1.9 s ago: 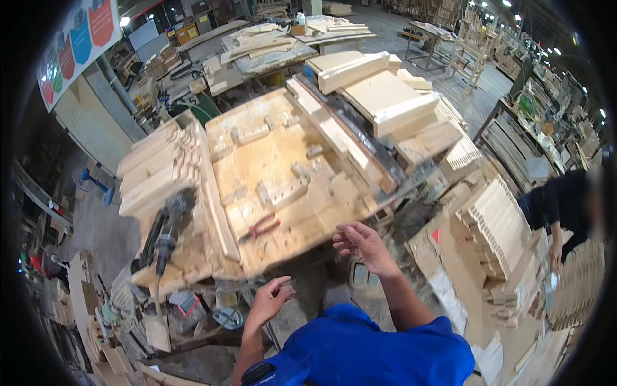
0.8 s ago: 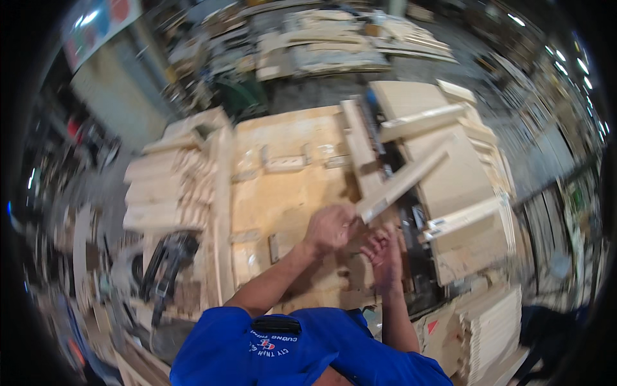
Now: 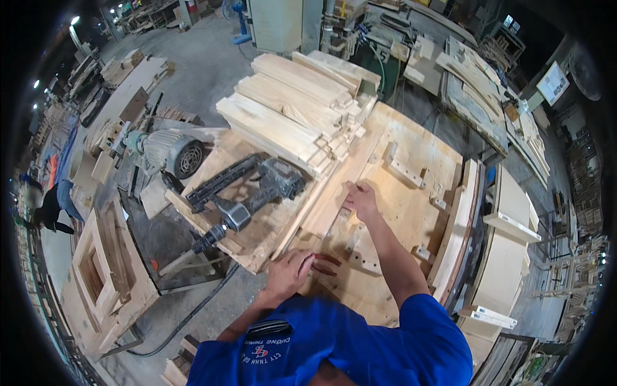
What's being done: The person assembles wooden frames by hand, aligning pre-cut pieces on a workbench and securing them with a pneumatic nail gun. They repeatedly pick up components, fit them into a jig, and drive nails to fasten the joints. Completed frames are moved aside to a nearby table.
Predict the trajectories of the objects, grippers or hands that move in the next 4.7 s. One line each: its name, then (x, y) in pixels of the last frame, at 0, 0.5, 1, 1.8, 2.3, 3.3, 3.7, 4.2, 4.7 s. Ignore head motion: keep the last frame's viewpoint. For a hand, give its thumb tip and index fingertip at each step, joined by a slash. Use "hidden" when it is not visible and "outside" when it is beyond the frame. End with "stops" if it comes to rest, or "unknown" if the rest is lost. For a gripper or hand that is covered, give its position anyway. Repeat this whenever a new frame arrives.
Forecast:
long mortised wooden stile: (339, 188) (376, 195) (376, 195) (376, 195) (376, 195) (348, 184) (334, 189) stops
short tenoned wooden rail: (287, 101) (285, 103) (356, 214) (377, 231) (376, 239) (377, 242) (376, 241) (398, 242) (364, 251)
left hand: (312, 261)/(310, 253) (331, 243)/(331, 240) (337, 189)/(353, 183) (362, 224)/(366, 217) (355, 232)/(355, 236) (311, 223)/(309, 230) (309, 227)/(310, 232) (352, 244)/(365, 254) (339, 241)/(342, 245)
right hand: (347, 181)/(347, 189) (324, 136)/(339, 129) (389, 258)/(406, 243) (383, 261)/(390, 235) (378, 260)/(391, 229) (382, 259)/(385, 230) (382, 259)/(388, 232) (404, 237)/(400, 217) (365, 273)/(372, 254)

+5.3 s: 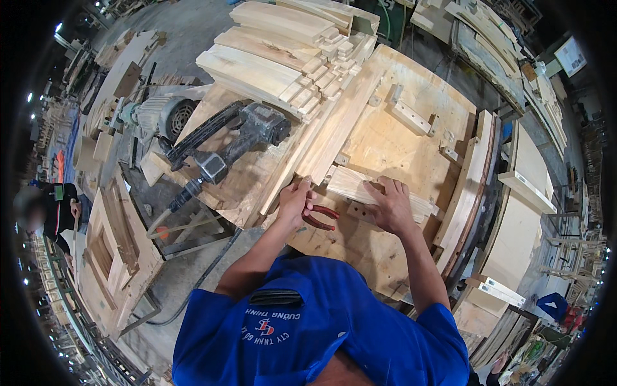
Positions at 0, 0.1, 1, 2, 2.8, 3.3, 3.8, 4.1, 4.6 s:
long mortised wooden stile: (341, 125) (341, 124) (339, 135) (325, 144) (328, 140) (333, 137) (329, 141) (333, 135) (331, 126)
short tenoned wooden rail: (376, 194) (376, 193) (370, 188) (362, 183) (368, 173) (368, 175) (361, 186) (359, 188) (368, 191)
left hand: (307, 178)/(310, 188) (309, 174)/(311, 184) (322, 168)/(325, 177) (313, 188)/(316, 192) (314, 186)/(320, 193) (318, 189)/(324, 190) (320, 195)/(325, 195) (342, 198)/(346, 201) (348, 210)/(352, 209)
right hand: (371, 209)/(367, 184) (370, 207)/(366, 184) (361, 208)/(368, 182) (363, 199)/(362, 185) (366, 199)/(371, 175) (371, 192)/(378, 188) (361, 203)/(360, 186) (357, 210)/(360, 186) (359, 216)/(361, 182)

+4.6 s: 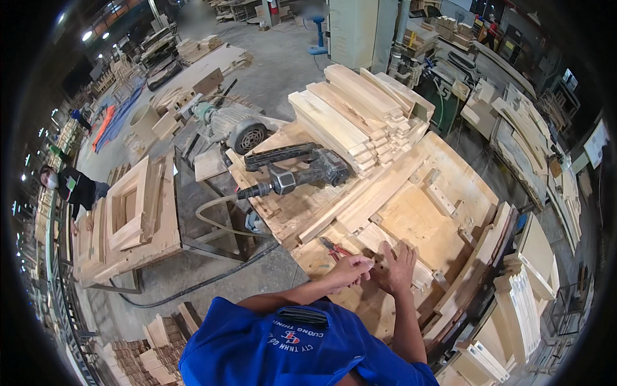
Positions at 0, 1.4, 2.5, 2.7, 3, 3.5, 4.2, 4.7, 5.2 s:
left hand: (373, 263)/(376, 265) (212, 292)/(217, 289) (147, 338)/(150, 337) (135, 324)/(138, 323) (137, 311)/(140, 309) (161, 312)/(165, 315) (242, 316)/(245, 317) (286, 279)/(292, 279) (310, 267)/(320, 268)
right hand: (378, 274)/(391, 244) (305, 275)/(319, 260) (148, 299)/(148, 295) (146, 292)/(147, 287) (162, 280)/(167, 279) (213, 334)/(216, 338) (273, 335)/(276, 332) (309, 311)/(314, 307) (355, 236)/(363, 230)

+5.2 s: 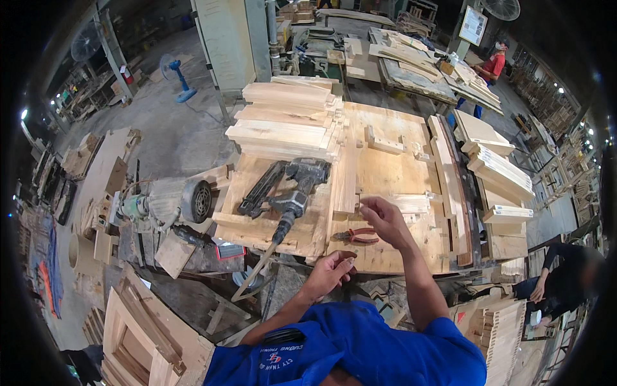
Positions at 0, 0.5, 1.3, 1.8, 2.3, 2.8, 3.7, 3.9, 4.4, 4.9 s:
short tenoned wooden rail: (285, 96) (279, 98) (394, 178) (399, 173) (387, 131) (383, 131) (380, 137) (375, 125) (397, 133) (384, 137)
left hand: (351, 261)/(354, 257) (365, 218)/(364, 212) (375, 185)/(373, 182) (394, 172)/(394, 178) (349, 168)/(343, 152) (349, 167)/(345, 152) (356, 164)/(347, 149) (356, 164)/(349, 149) (364, 165)/(357, 150) (358, 165)/(352, 149)
right hand: (364, 209)/(362, 202) (305, 108)/(307, 90) (432, 182)/(418, 186) (413, 194)/(413, 170) (394, 139)/(389, 126) (390, 140)/(386, 127) (377, 141)/(383, 134) (371, 138)/(379, 134) (387, 145)/(388, 132) (438, 201)/(432, 196)

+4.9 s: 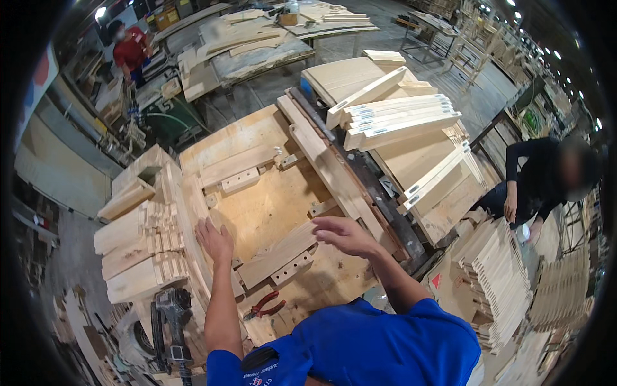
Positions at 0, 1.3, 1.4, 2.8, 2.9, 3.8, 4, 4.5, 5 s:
short tenoned wooden rail: (280, 253) (280, 253) (280, 253) (280, 253) (280, 253) (298, 241) (290, 246) stops
long mortised wooden stile: (437, 179) (427, 205) (424, 209) (316, 181) stops
left hand: (225, 223)/(210, 210) (396, 239)/(390, 231) (392, 251)/(387, 241) (315, 176)/(314, 181) (312, 176)/(311, 181) (308, 174)/(308, 179) stops
right hand: (318, 231)/(312, 220) (410, 240)/(394, 233) (419, 240)/(402, 231) (306, 253)/(305, 234) (303, 255)/(301, 237) (315, 236)/(319, 246) (292, 250)/(293, 231) stops

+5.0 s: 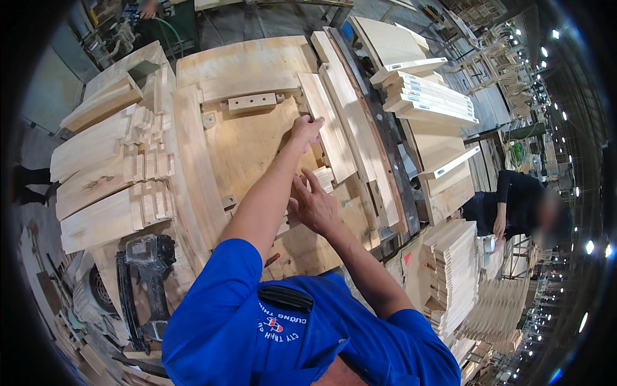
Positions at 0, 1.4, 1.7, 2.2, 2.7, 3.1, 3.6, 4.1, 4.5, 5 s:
short tenoned wooden rail: (294, 191) (273, 203) stops
pneumatic nail gun: (146, 284) (146, 284) (146, 284) (146, 284) (146, 284) (146, 284) (146, 284) (141, 286) (159, 274) (278, 199)
left hand: (324, 117)/(321, 124) (313, 219)/(292, 174) (309, 214)/(290, 176) (308, 214)/(290, 176) (308, 215)/(290, 176) (308, 214)/(291, 176) (307, 215)/(288, 179) (163, 299)/(153, 296) (201, 307)/(169, 300) (277, 238)/(261, 224)
right hand: (291, 201)/(297, 177) (316, 238)/(320, 231) (316, 238)/(320, 230) (317, 238)/(320, 229) (317, 238)/(320, 229) (318, 236)/(321, 228) (316, 233)/(317, 225) (227, 251)/(215, 239) (191, 255)/(171, 255) (278, 181)/(273, 185)

